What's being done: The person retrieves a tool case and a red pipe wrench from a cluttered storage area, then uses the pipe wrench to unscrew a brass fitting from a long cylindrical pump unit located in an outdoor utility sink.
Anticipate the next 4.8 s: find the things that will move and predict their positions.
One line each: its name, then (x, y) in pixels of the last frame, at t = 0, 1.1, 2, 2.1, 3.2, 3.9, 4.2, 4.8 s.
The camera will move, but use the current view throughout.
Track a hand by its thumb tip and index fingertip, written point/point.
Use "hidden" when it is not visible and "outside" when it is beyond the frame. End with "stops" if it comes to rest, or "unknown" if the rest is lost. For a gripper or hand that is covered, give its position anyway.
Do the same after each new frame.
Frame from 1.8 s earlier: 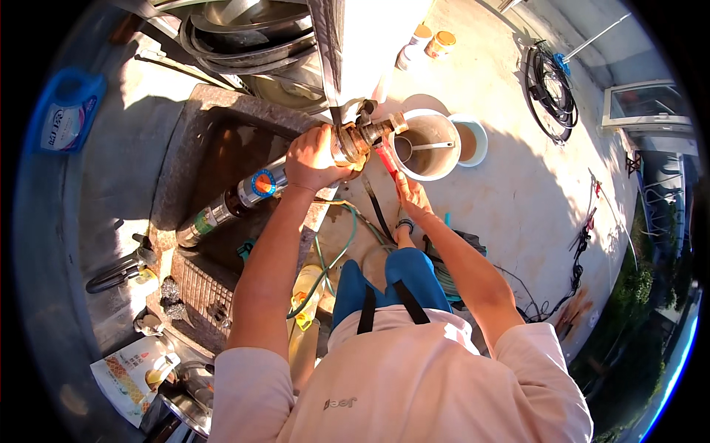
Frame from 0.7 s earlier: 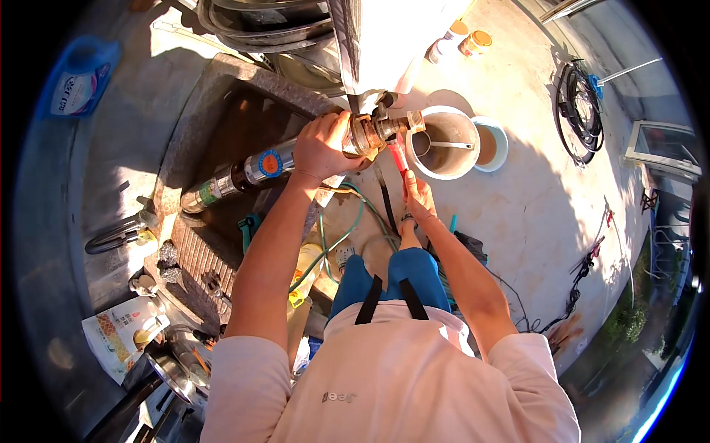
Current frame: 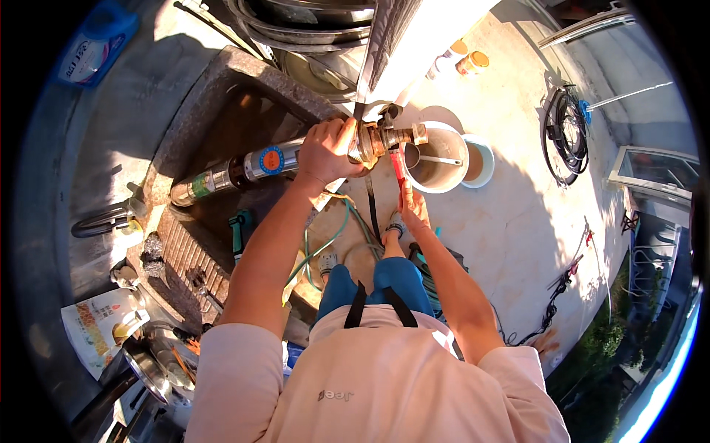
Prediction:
red pipe wrench: (398, 165) (398, 180) (418, 181) (413, 179) (411, 183) (414, 182) (413, 179) (408, 177)
right hand: (409, 181)/(401, 204) (403, 197)/(390, 217) (417, 227)/(422, 209) (413, 224)/(418, 205) (411, 226)/(419, 200) (416, 228)/(423, 200) (416, 228)/(423, 198) (410, 224)/(417, 193)

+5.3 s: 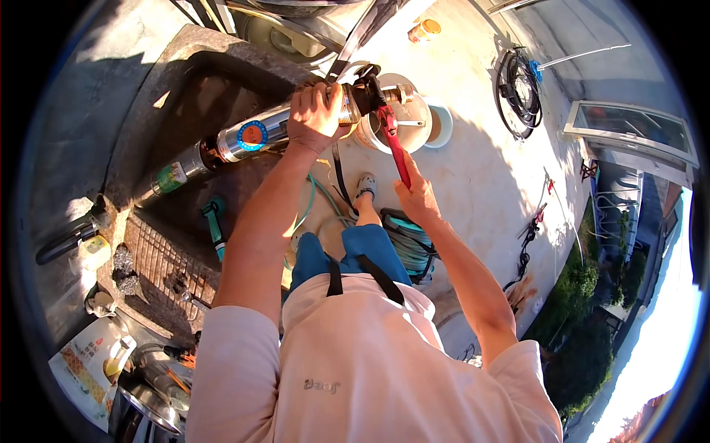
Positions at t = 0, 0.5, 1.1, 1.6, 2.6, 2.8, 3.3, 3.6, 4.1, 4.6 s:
left hand: (346, 116)/(337, 83) (346, 118)/(347, 70) (368, 111)/(377, 82) (359, 97)/(357, 72) (350, 98)/(329, 93) (353, 119)/(338, 81) (348, 121)/(335, 81) (346, 123)/(332, 82) (347, 126)/(334, 90) (343, 128)/(335, 88)
right hand: (398, 183)/(404, 147) (400, 182)/(406, 144) (390, 182)/(399, 148) (387, 173)/(393, 151) (397, 181)/(397, 155) (403, 182)/(404, 159) (399, 181)/(402, 155) (402, 182)/(401, 159) (398, 184)/(402, 160) (394, 186)/(397, 164)

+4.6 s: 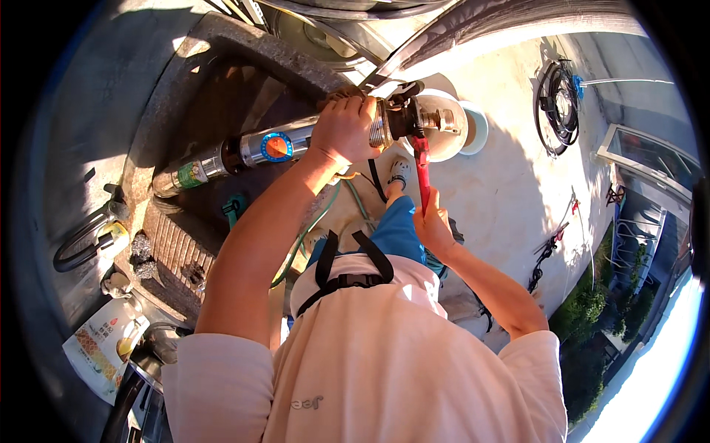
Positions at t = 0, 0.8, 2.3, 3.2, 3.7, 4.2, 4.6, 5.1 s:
red pipe wrench: (420, 155) (399, 143) (417, 166) (421, 164) (424, 164) stops
right hand: (418, 208)/(426, 186) (402, 191)/(412, 172) (410, 200)/(408, 205) (409, 195)/(408, 197) (411, 178)/(415, 174) (412, 169)/(414, 158) (438, 149)/(414, 155) (438, 146)/(417, 157)

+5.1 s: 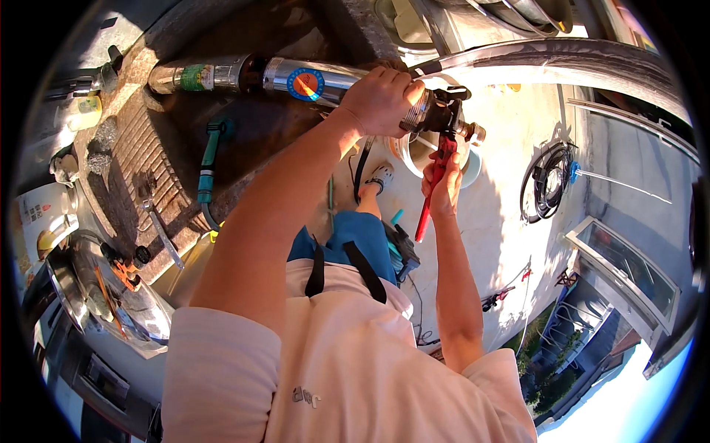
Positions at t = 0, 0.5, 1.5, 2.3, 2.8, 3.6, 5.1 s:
red pipe wrench: (440, 166) (417, 148) (412, 149) (432, 158) (426, 156) (423, 159) (419, 160)
steel cylindrical pump with brass fitting: (315, 84) (351, 88) (417, 101) (436, 111) (439, 112) (438, 115) (427, 111)
left hand: (403, 125)/(417, 84) (388, 125)/(406, 83) (399, 125)/(439, 97) (440, 126)/(433, 105) (445, 118)/(434, 101) (444, 118)/(434, 101) (443, 118)/(424, 96)
right hand: (459, 153)/(431, 157) (413, 154)/(411, 161) (414, 158)/(407, 156) (430, 164)/(399, 151) (422, 159)/(393, 184) (420, 155)/(392, 178) (410, 176)/(399, 168)

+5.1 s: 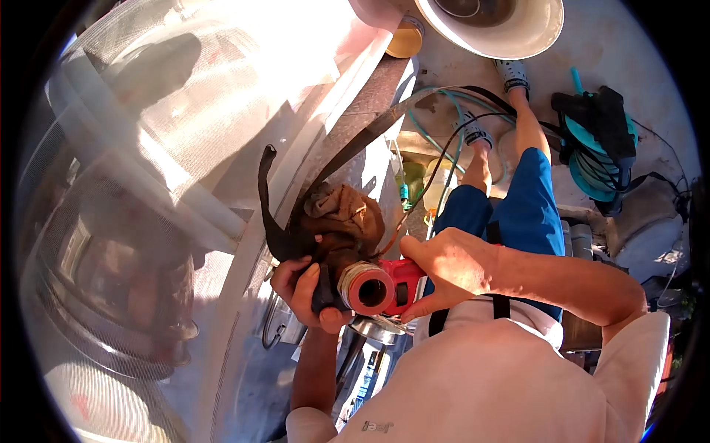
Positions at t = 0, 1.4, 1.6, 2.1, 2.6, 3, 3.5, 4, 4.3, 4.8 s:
red pipe wrench: (404, 285) (406, 204) (414, 212) (421, 217) (419, 210) (459, 201) (473, 198) (478, 194) (472, 195) (461, 196)
steel cylindrical pump with brass fitting: (333, 271) (317, 237) (323, 232) (321, 237) (327, 237) (320, 232) (325, 228) stops
left hand: (329, 316)/(314, 262) (343, 240)/(297, 219) (342, 237)/(302, 217) (346, 245)/(304, 219) (345, 231)/(305, 220) (341, 226)/(301, 218) (338, 222)/(304, 218) (344, 221)/(302, 211) stops
right hand: (407, 311)/(424, 259) (420, 214)/(418, 201) (422, 220)/(419, 207) (417, 223)/(422, 204) (424, 228)/(434, 214) (435, 208)/(448, 197) (434, 185)/(456, 186) (442, 182)/(469, 190) (438, 187)/(461, 188) (430, 188)/(445, 184)

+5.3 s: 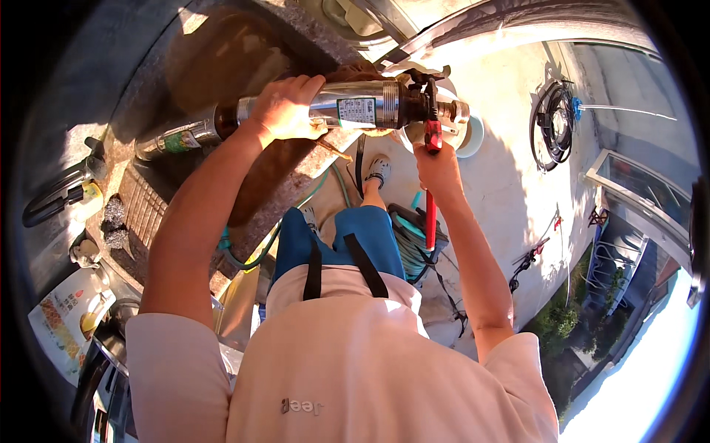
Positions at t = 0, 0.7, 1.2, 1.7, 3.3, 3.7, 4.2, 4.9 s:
red pipe wrench: (433, 157) (459, 165) (449, 169) (440, 164) (446, 164) (447, 163) (448, 154) (445, 163)
left hand: (318, 120)/(323, 83) (326, 120)/(327, 82) (331, 124)/(330, 80) (332, 129)/(328, 91) (328, 121)/(324, 82) (328, 116)/(324, 81) (330, 117)/(325, 81) (337, 124)/(327, 84)
right hand: (418, 147)/(420, 155) (429, 145)/(440, 149) (426, 152)/(435, 158) (423, 157)/(429, 166) (425, 144)/(433, 155) (423, 142)/(431, 148) (438, 165)/(437, 158) (434, 200)/(442, 202)

